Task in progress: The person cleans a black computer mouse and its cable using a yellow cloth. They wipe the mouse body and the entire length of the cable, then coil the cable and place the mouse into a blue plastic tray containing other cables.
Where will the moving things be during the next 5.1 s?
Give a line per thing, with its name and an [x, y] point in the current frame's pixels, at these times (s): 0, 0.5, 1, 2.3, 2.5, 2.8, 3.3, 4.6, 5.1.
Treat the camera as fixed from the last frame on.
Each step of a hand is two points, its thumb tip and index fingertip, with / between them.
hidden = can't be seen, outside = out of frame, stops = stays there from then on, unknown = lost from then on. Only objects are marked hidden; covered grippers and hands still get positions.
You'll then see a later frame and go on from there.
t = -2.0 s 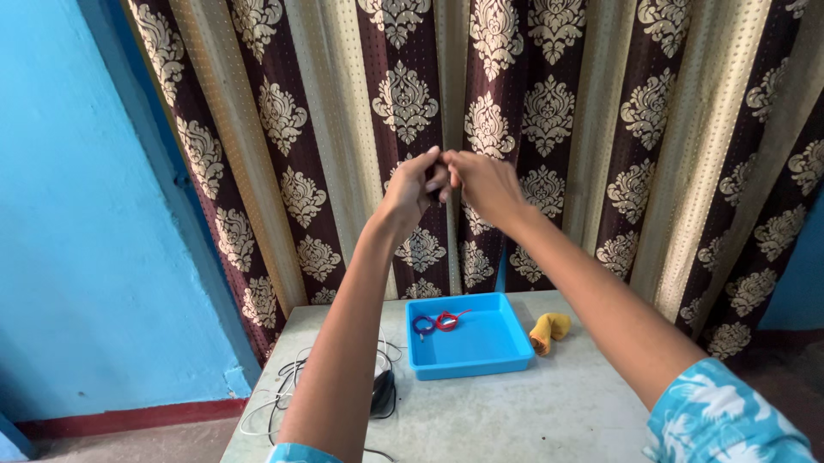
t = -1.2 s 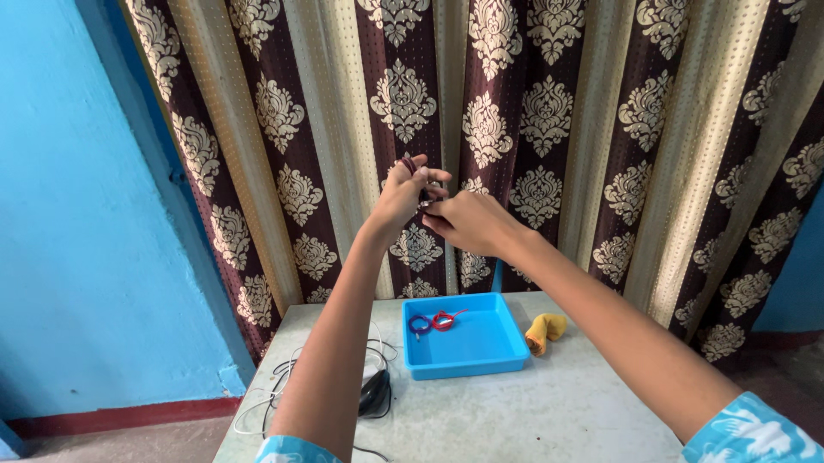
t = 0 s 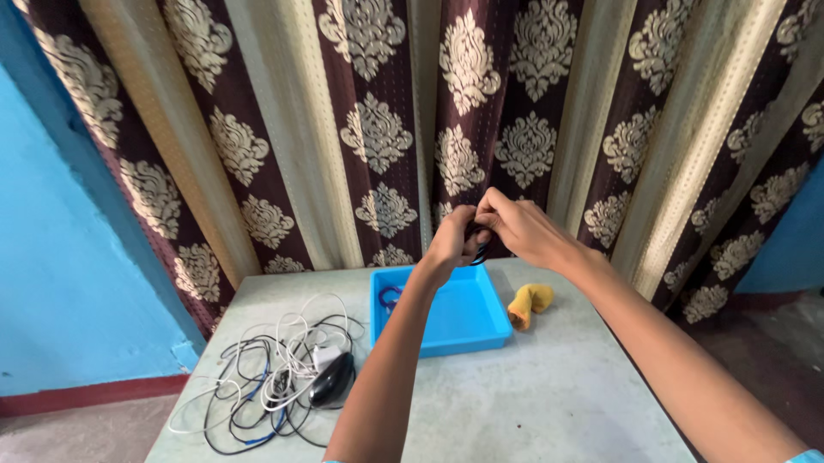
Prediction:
dark red braided cable: [478, 242] [496, 279] [511, 312] [512, 310] [510, 307] [512, 305] [515, 307] [508, 305] [503, 303]
left hand: [470, 209]/[475, 235] [482, 256]/[491, 270] [504, 288]/[512, 304] [506, 288]/[515, 304] [510, 293]/[516, 302] [507, 288]/[514, 299] [507, 293]/[511, 302] [501, 291]/[507, 298] [494, 293]/[497, 301]
right hand: [483, 214]/[487, 214] [496, 252]/[499, 251] [508, 284]/[516, 287] [520, 308]/[514, 299] [519, 305]/[513, 298] [517, 302]/[510, 298] [522, 300]/[509, 297] [516, 301]/[521, 301] [516, 297]/[511, 303]

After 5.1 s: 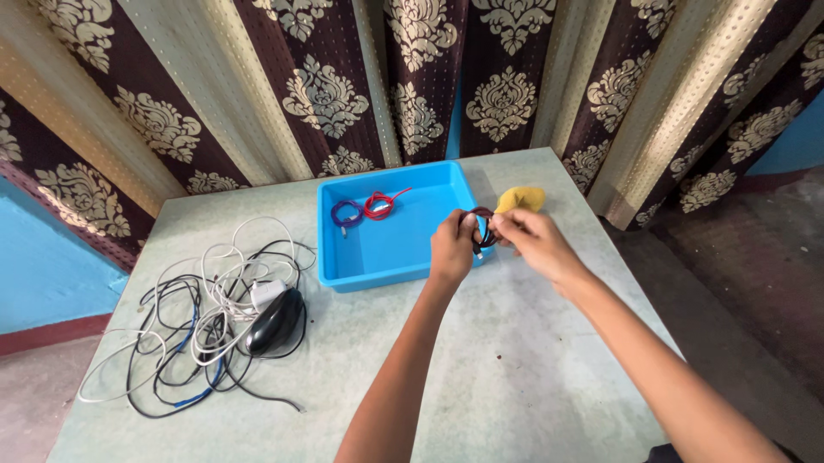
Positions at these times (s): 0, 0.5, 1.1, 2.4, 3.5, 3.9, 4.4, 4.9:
dark red braided cable: [483, 229] [492, 223] [497, 226] [499, 230] [479, 232] [479, 234] [440, 216] [426, 211]
left hand: [471, 215]/[476, 225] [479, 208]/[490, 213] [492, 216]/[494, 218] [486, 226]/[491, 212] [473, 224]/[477, 209] [439, 239]/[425, 224] [395, 267]/[389, 254] [398, 270]/[390, 267]
right hand: [499, 222]/[493, 229] [520, 213]/[517, 201] [505, 224]/[504, 210] [524, 205]/[512, 211] [500, 221]/[492, 230] [502, 226]/[497, 234] [459, 211]/[463, 214] [440, 216]/[445, 221]

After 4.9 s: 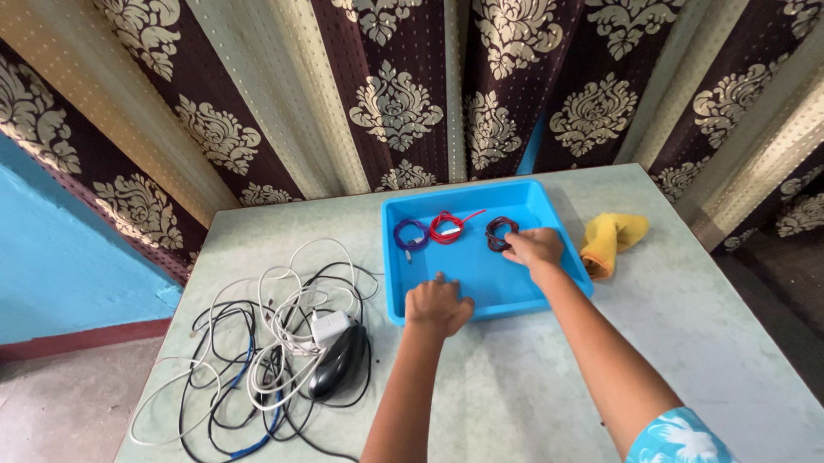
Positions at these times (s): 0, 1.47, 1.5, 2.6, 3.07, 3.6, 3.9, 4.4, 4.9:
dark red braided cable: [501, 233] [480, 221] stops
black wired computer mouse: [339, 361] [339, 361] [339, 361] [339, 361] [337, 351] [347, 281] [384, 245] [339, 225] [189, 231]
white charger with cable: [330, 327] [330, 327] [330, 327] [330, 327] [330, 327] [345, 345] [355, 357] [364, 368] [377, 428]
left hand: [465, 298]/[454, 292] [463, 295]/[453, 284] [463, 295]/[453, 285] [360, 327]/[336, 307] [356, 353]/[325, 336] [357, 255]/[338, 259] [387, 220]/[372, 218] [338, 202]/[326, 201] [214, 189]/[205, 196]
right hand: [507, 235]/[511, 240] [507, 251]/[494, 239] [508, 251]/[494, 240] [399, 301]/[393, 297] [406, 292]/[400, 287] [554, 244]/[543, 228] [497, 257]/[492, 227] [371, 249]/[381, 258] [390, 249]/[428, 257]

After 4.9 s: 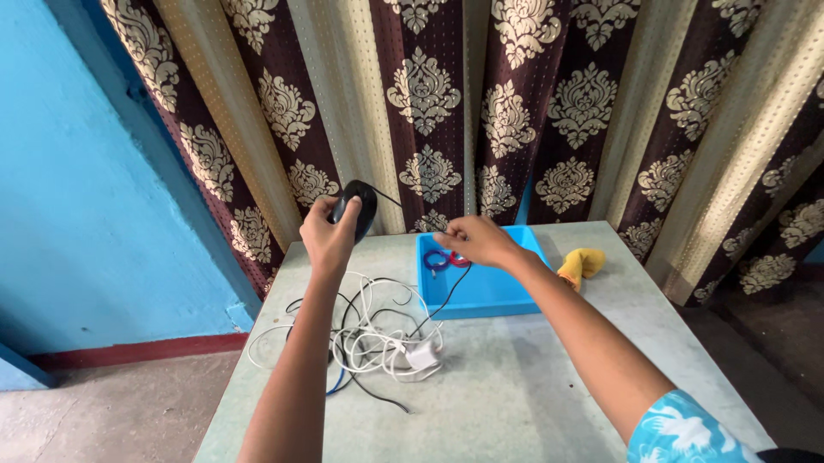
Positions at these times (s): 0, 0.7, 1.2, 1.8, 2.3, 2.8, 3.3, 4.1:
black wired computer mouse: [355, 210] [330, 203] [320, 218] [337, 225] [361, 270] [374, 296] [448, 363] [341, 351]
white charger with cable: [421, 355] [458, 371] [474, 387] [480, 383] [490, 390] stops
left hand: [354, 199]/[341, 206] [331, 190]/[313, 200] [322, 205]/[302, 215] [350, 215]/[318, 223] [376, 275]/[353, 240] [359, 225]/[348, 228] [421, 144]/[417, 140] [342, 158]/[336, 156]
right hand: [435, 240]/[455, 248] [487, 205]/[510, 222] [531, 193]/[553, 214] [535, 119]/[538, 144] [522, 97]/[518, 104] [462, 107]/[462, 114] [421, 141]/[442, 156] [524, 189]/[539, 204]

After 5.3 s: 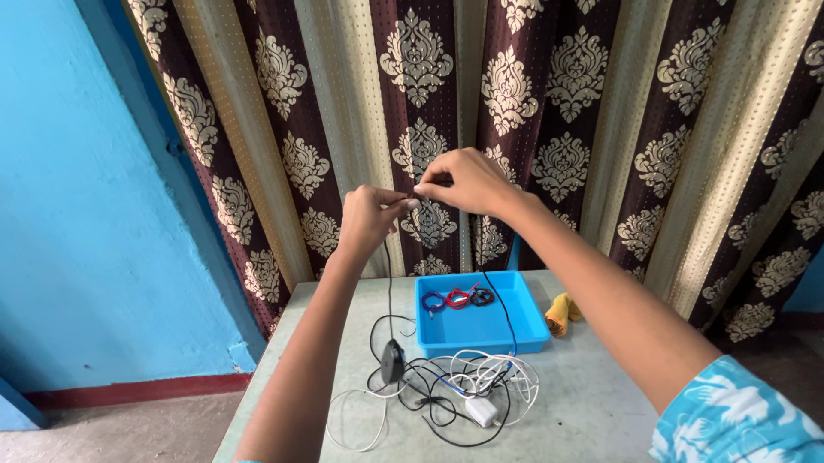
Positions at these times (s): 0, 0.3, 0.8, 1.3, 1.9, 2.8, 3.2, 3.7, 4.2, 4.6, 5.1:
black wired computer mouse: [393, 361] [423, 373] [344, 367] [364, 366] [380, 372] [396, 382] [349, 362] [362, 374] [392, 366] [412, 369] [397, 393]
left hand: [416, 203]/[409, 198] [393, 198]/[393, 193] [342, 190]/[343, 188] [329, 196]/[327, 196] [393, 200]/[395, 195] [390, 201]/[386, 201] [347, 194]/[344, 192] [335, 192]/[330, 189] [394, 202]/[391, 196] [419, 205]/[413, 196] [374, 204]/[375, 200]
right hand: [420, 193]/[428, 185] [424, 209]/[438, 201] [483, 223]/[501, 228] [497, 174]/[492, 174] [446, 191]/[457, 194] [452, 222]/[473, 230] [489, 219]/[497, 233] [505, 201]/[507, 208] [443, 205]/[452, 215] [423, 188]/[434, 202] [452, 211]/[495, 225]

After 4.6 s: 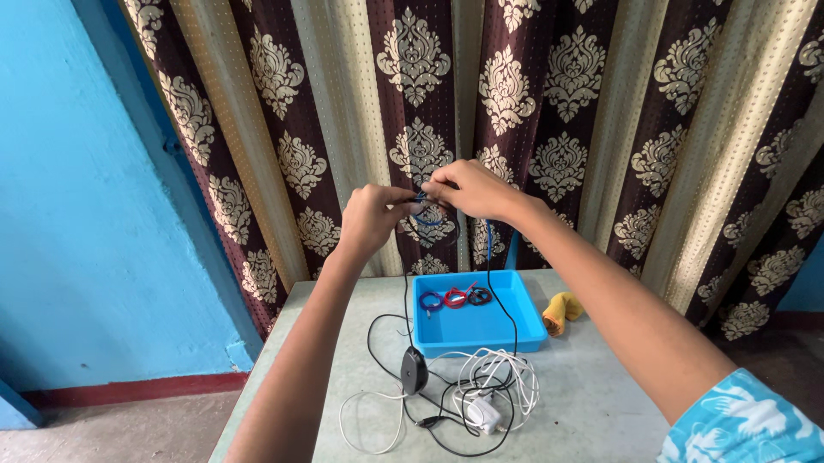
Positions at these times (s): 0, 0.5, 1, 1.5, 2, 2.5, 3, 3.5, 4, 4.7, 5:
black wired computer mouse: [413, 370] [398, 395] [352, 348] [372, 391] [339, 368] [406, 370] [448, 389] [369, 353] [354, 383] [366, 359] [372, 351]
left hand: [419, 206]/[413, 197] [374, 205]/[374, 201] [343, 196]/[345, 186] [327, 198]/[326, 191] [333, 207]/[335, 199] [387, 193]/[392, 187] [422, 196]/[422, 185] [352, 193]/[354, 192] [341, 203]/[342, 200] [356, 218]/[351, 212] [382, 226]/[377, 221]
right hand: [423, 189]/[434, 202] [453, 212]/[496, 225] [504, 172]/[524, 195] [492, 167]/[522, 190] [494, 171]/[504, 163] [454, 189]/[445, 189] [439, 186]/[436, 177] [466, 192]/[503, 210] [507, 195]/[515, 201] [579, 186]/[586, 184] [606, 202]/[611, 202]

